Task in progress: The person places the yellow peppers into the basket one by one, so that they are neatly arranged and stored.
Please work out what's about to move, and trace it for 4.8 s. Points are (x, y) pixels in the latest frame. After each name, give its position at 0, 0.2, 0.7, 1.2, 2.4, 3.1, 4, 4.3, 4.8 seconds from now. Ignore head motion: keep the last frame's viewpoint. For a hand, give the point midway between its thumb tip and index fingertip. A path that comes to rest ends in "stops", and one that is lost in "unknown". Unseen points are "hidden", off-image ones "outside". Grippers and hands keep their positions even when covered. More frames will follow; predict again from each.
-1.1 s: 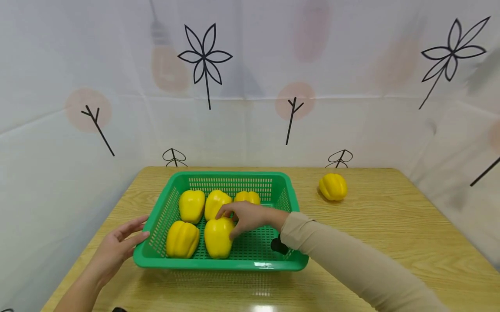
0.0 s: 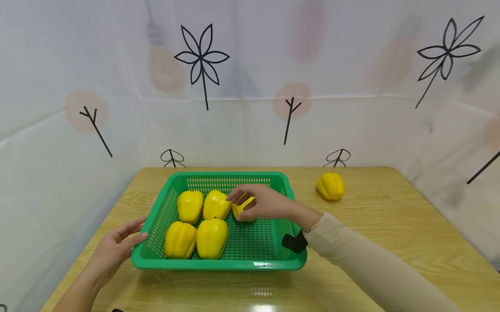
right hand: (238, 211) (244, 208) (267, 201) (286, 199) (317, 193) (332, 191) (339, 187) (339, 184) (340, 182)

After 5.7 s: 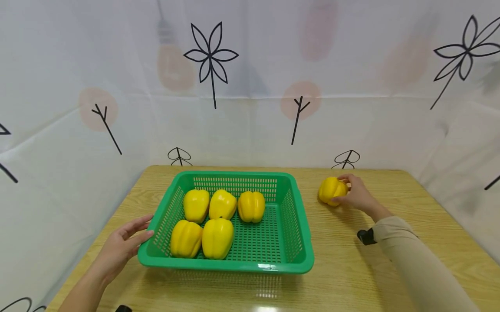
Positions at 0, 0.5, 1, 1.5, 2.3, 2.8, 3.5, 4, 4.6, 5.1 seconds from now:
yellow bell pepper: (333, 191) (328, 195) (326, 199) (326, 196) (325, 188) (314, 187) (293, 189) (272, 192) (253, 205) (246, 221)
right hand: (343, 190) (338, 194) (335, 199) (336, 195) (335, 187) (325, 188) (303, 189) (282, 190) (261, 202) (251, 219)

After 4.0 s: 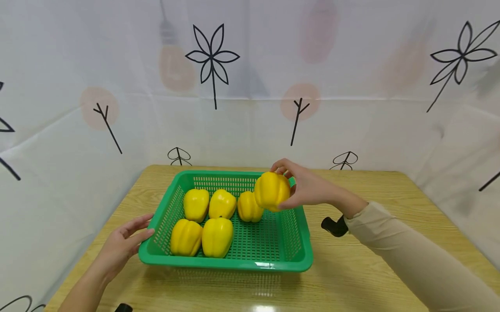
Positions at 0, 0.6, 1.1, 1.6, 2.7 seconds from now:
yellow bell pepper: (272, 192) (253, 204) (246, 220) (248, 235) (251, 241)
right hand: (281, 190) (260, 202) (250, 218) (252, 235) (259, 205)

